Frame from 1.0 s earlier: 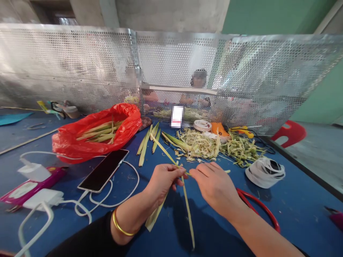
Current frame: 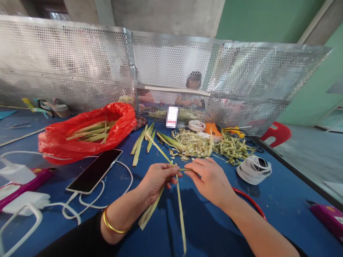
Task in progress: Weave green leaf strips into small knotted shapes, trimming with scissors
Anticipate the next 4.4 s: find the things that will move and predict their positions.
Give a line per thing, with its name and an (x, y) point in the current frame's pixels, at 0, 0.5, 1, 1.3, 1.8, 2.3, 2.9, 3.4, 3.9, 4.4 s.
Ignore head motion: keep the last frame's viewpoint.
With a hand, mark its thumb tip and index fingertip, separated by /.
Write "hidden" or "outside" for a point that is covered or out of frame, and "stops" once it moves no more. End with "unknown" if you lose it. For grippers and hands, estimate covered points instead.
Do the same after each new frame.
knotted green leaf strips: (176, 171) (190, 201) (175, 175) (176, 174) (176, 170) (178, 170) (179, 170) (171, 163) (183, 171) (184, 171)
left hand: (182, 170)/(181, 173) (198, 193)/(195, 202) (179, 165)/(183, 173) (177, 170)/(183, 171) (183, 169)/(183, 170) (186, 173)/(186, 175) (182, 168)/(184, 167) (176, 163)/(175, 161) (187, 178)/(190, 176) (191, 178)/(190, 176)
right hand: (188, 170)/(185, 169) (184, 172)/(187, 177) (179, 191)/(174, 189) (180, 188)/(175, 186) (175, 197)/(175, 186) (174, 193)/(169, 192) (187, 166)/(185, 168) (186, 175)/(177, 167) (190, 169)/(186, 170) (188, 168)/(187, 171)

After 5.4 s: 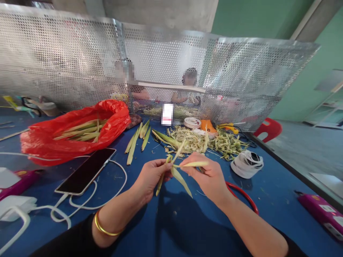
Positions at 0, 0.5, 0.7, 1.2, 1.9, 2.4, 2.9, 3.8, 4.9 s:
knotted green leaf strips: (170, 164) (172, 165) (171, 166) (173, 164) (178, 172) (191, 192) (190, 193) (169, 164) (168, 160)
left hand: (175, 164)/(174, 164) (177, 166)/(176, 168) (176, 166)/(176, 168) (178, 166)/(176, 167) (179, 176)/(182, 181) (190, 199)/(194, 206) (192, 201)/(191, 206) (178, 163)/(178, 168) (176, 161)/(176, 162)
right hand: (184, 167)/(183, 169) (188, 163)/(186, 157) (191, 160)/(188, 162) (186, 161)/(184, 166) (180, 168)/(177, 172) (192, 154)/(192, 162) (186, 162)/(182, 167) (184, 168)/(185, 173) (168, 198)/(171, 205)

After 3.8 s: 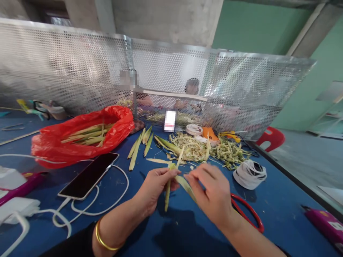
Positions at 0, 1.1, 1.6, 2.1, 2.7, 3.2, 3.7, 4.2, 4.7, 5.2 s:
knotted green leaf strips: (173, 171) (171, 167) (171, 167) (175, 172) (175, 173) (180, 180) (184, 185) (185, 189) (187, 193) (185, 193)
left hand: (181, 171)/(181, 175) (179, 168)/(179, 169) (178, 167)/(179, 168) (181, 168)/(183, 173) (180, 169)/(181, 174) (184, 173)/(184, 185) (187, 180)/(187, 188) (190, 195)/(192, 203) (195, 195)/(197, 208) (194, 192)/(192, 207)
right hand: (187, 176)/(188, 180) (171, 206)/(173, 213) (168, 217)/(176, 225) (181, 174)/(184, 184) (187, 176)/(192, 185) (184, 170)/(186, 177) (191, 165)/(196, 178) (183, 176)/(183, 182) (184, 173)/(184, 179) (182, 180)/(184, 184)

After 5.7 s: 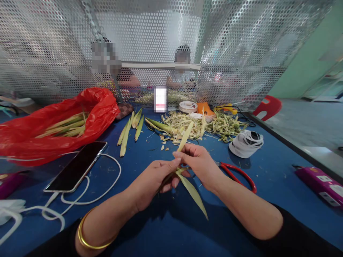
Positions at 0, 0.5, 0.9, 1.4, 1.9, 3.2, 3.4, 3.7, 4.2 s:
knotted green leaf strips: (178, 171) (180, 173) (174, 167) (173, 167) (167, 149) (164, 153) (164, 151) (168, 155) (168, 153)
left hand: (182, 160)/(189, 178) (188, 174)/(180, 187) (180, 160)/(183, 171) (178, 162)/(179, 171) (171, 150)/(175, 147) (169, 149)/(167, 155) (163, 143)/(169, 149) (172, 151)/(171, 156) (169, 146)/(173, 159)
right hand: (172, 153)/(178, 160) (173, 155)/(179, 161) (175, 155)/(179, 168) (178, 152)/(180, 158) (168, 164)/(170, 169) (180, 154)/(180, 162) (180, 154)/(180, 160) (175, 159)/(175, 163) (178, 151)/(177, 160)

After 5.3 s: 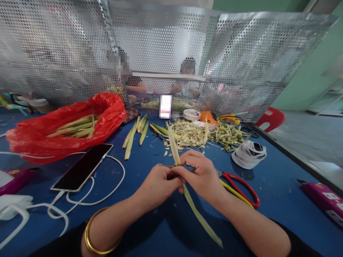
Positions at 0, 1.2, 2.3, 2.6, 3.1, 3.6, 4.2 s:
knotted green leaf strips: (179, 173) (171, 160) (173, 161) (179, 165) (180, 166) (173, 163) (174, 156)
left hand: (181, 181)/(184, 193) (172, 153)/(174, 160) (176, 155)/(178, 160) (184, 165)/(184, 169) (184, 163)/(185, 170) (176, 157)/(179, 162) (175, 157)/(176, 156)
right hand: (177, 166)/(182, 172) (176, 168)/(182, 176) (184, 154)/(182, 156) (180, 157)/(182, 162) (182, 158)/(185, 164) (184, 153)/(183, 162) (183, 158)/(179, 156)

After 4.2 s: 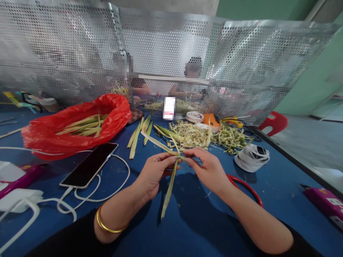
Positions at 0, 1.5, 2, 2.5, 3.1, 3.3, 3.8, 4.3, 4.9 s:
knotted green leaf strips: (178, 156) (175, 158) (183, 168) (190, 162) (189, 166) (179, 159) (171, 154) (177, 158) (186, 157)
left hand: (180, 157)/(180, 157) (176, 156)/(173, 154) (186, 167)/(185, 163) (183, 159)/(182, 148) (191, 166)/(192, 177) (185, 155)/(186, 161) (176, 149)/(179, 152) (184, 152)/(184, 155) (188, 158)/(191, 155)
right hand: (187, 158)/(183, 156) (179, 167)/(182, 176) (186, 155)/(188, 163) (191, 151)/(190, 158) (202, 149)/(203, 155) (187, 175)/(178, 172) (175, 184)/(168, 173) (189, 161)/(186, 163) (189, 151)/(192, 157)

